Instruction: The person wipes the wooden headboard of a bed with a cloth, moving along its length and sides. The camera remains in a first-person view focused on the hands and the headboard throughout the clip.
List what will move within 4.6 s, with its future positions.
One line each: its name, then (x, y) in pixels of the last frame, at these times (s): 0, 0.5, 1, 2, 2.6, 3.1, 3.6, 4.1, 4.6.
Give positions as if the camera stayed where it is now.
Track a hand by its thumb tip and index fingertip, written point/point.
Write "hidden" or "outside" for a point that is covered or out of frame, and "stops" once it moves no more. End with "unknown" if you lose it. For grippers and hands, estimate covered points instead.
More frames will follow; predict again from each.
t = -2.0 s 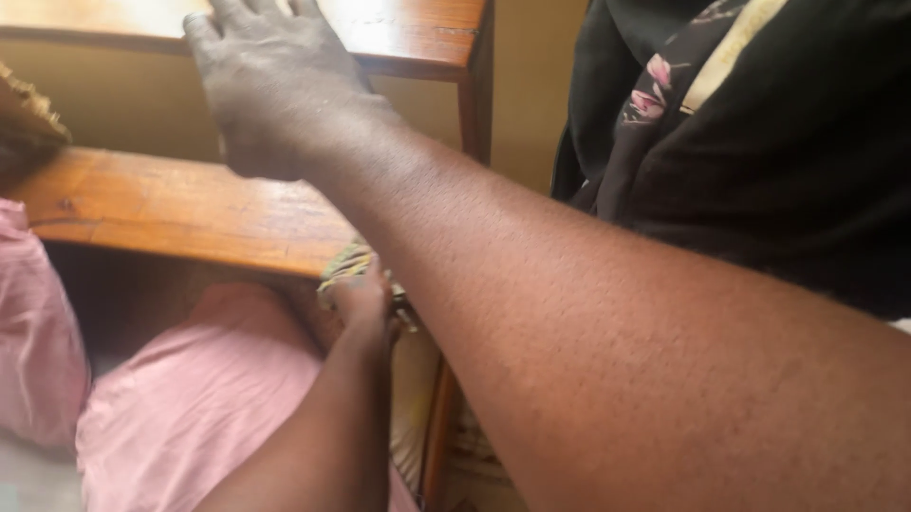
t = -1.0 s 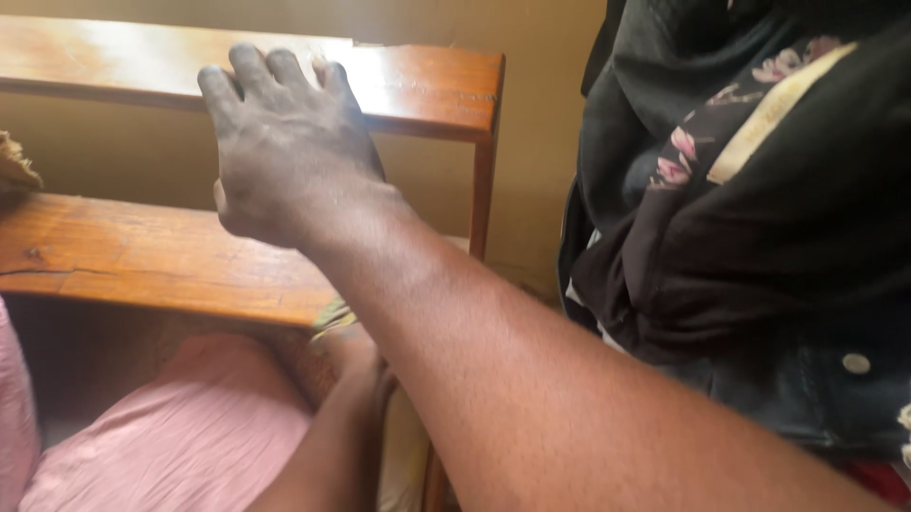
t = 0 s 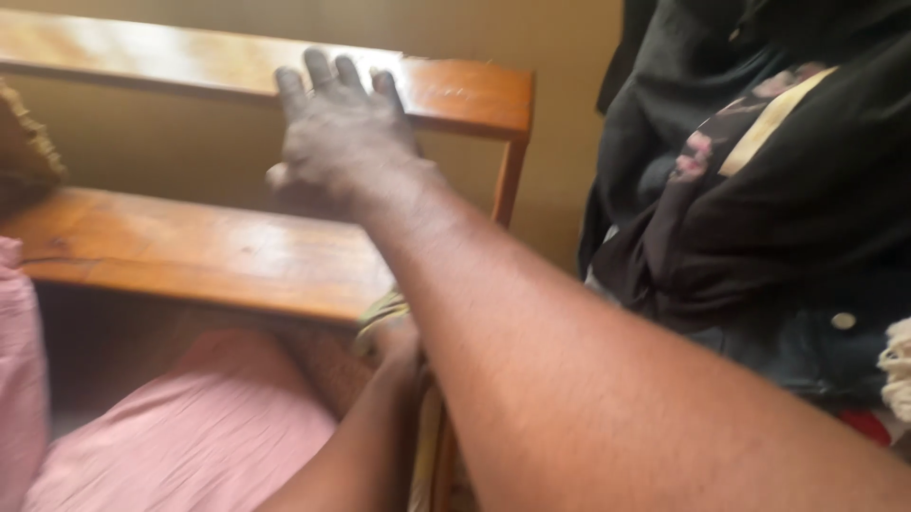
crumpled greenish-beige cloth: (382, 316) (325, 303) (217, 292) (297, 248) (363, 247) (366, 246) (443, 243) (464, 241) (477, 239)
left hand: (419, 337)/(399, 344) (343, 288)/(334, 314) (251, 294)/(207, 283) (345, 259)/(311, 238) (391, 286)/(366, 246) (404, 282)/(368, 253) (479, 275)/(456, 244) (492, 296)/(474, 247) (493, 295)/(481, 240)
right hand: (288, 186)/(291, 91) (289, 172)/(293, 75) (280, 177)/(292, 82) (270, 181)/(299, 80) (316, 170)/(310, 93) (417, 130)/(436, 66) (429, 111)/(454, 70) (425, 105)/(453, 72) (423, 109)/(458, 83)

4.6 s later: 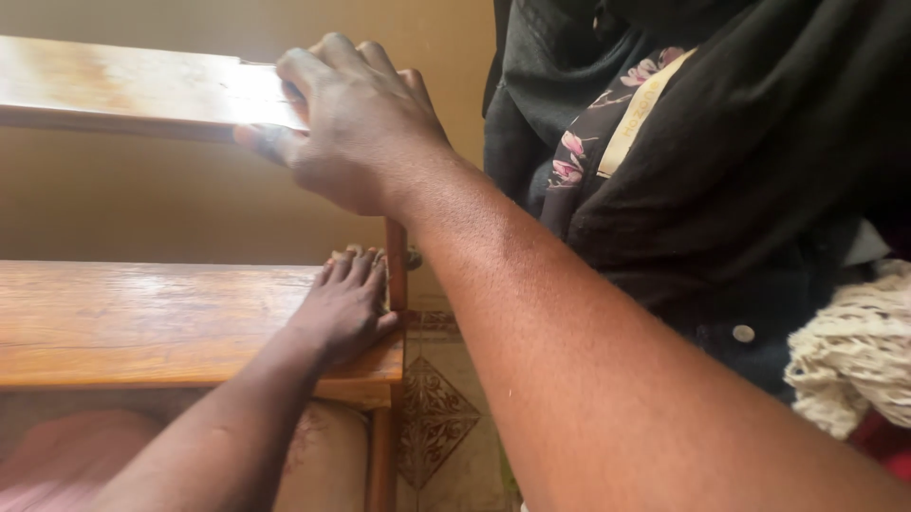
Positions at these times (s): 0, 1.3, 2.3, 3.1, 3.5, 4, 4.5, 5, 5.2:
crumpled greenish-beige cloth: (373, 259) (256, 49) (221, 77) (133, 17) (274, 45) (326, 81) (364, 97) (344, 88) (391, 92)
left hand: (397, 318)/(379, 259) (224, 12)/(270, 52) (199, 38)/(228, 40) (68, 60)/(107, 76) (139, 111)/(140, 109) (236, 56)/(238, 89) (237, 17)/(226, 92) (232, 24)/(231, 92) (237, 31)/(232, 92)
right hand: (237, 132)/(290, 97) (232, 129)/(279, 69) (188, 166)/(223, 57) (96, 103)/(105, 70) (209, 124)/(222, 68) (292, 113)/(318, 72) (360, 68)/(406, 130) (328, 64)/(402, 110) (348, 50)/(407, 144)

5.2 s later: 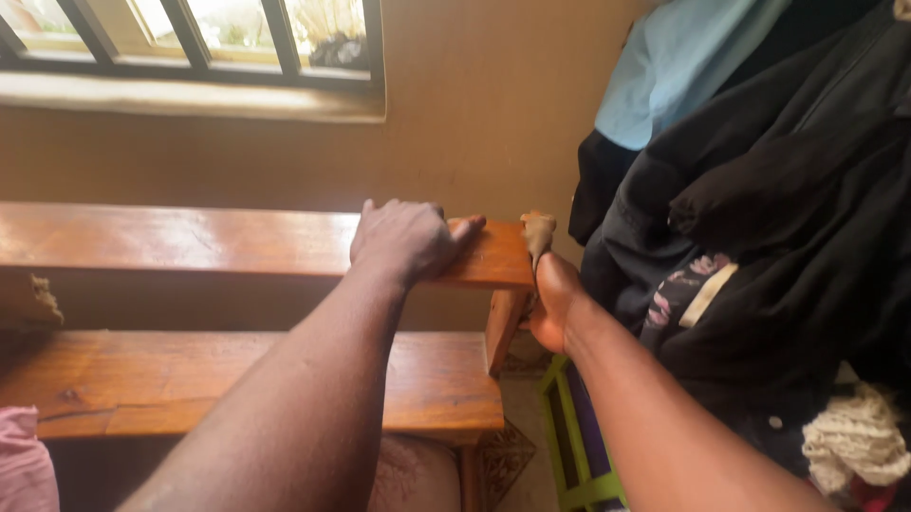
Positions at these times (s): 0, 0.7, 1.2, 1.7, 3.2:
crumpled greenish-beige cloth: (538, 239) (543, 246) (515, 388) (522, 337) (452, 344)
left hand: (465, 220)/(434, 239) (474, 222)/(441, 240) (485, 218)/(436, 254) (487, 218)/(434, 257) (477, 222)/(439, 232)
right hand: (526, 226)/(535, 263) (534, 275)/(521, 276) (514, 365)/(507, 373) (522, 328)/(505, 339) (403, 375)/(422, 357)

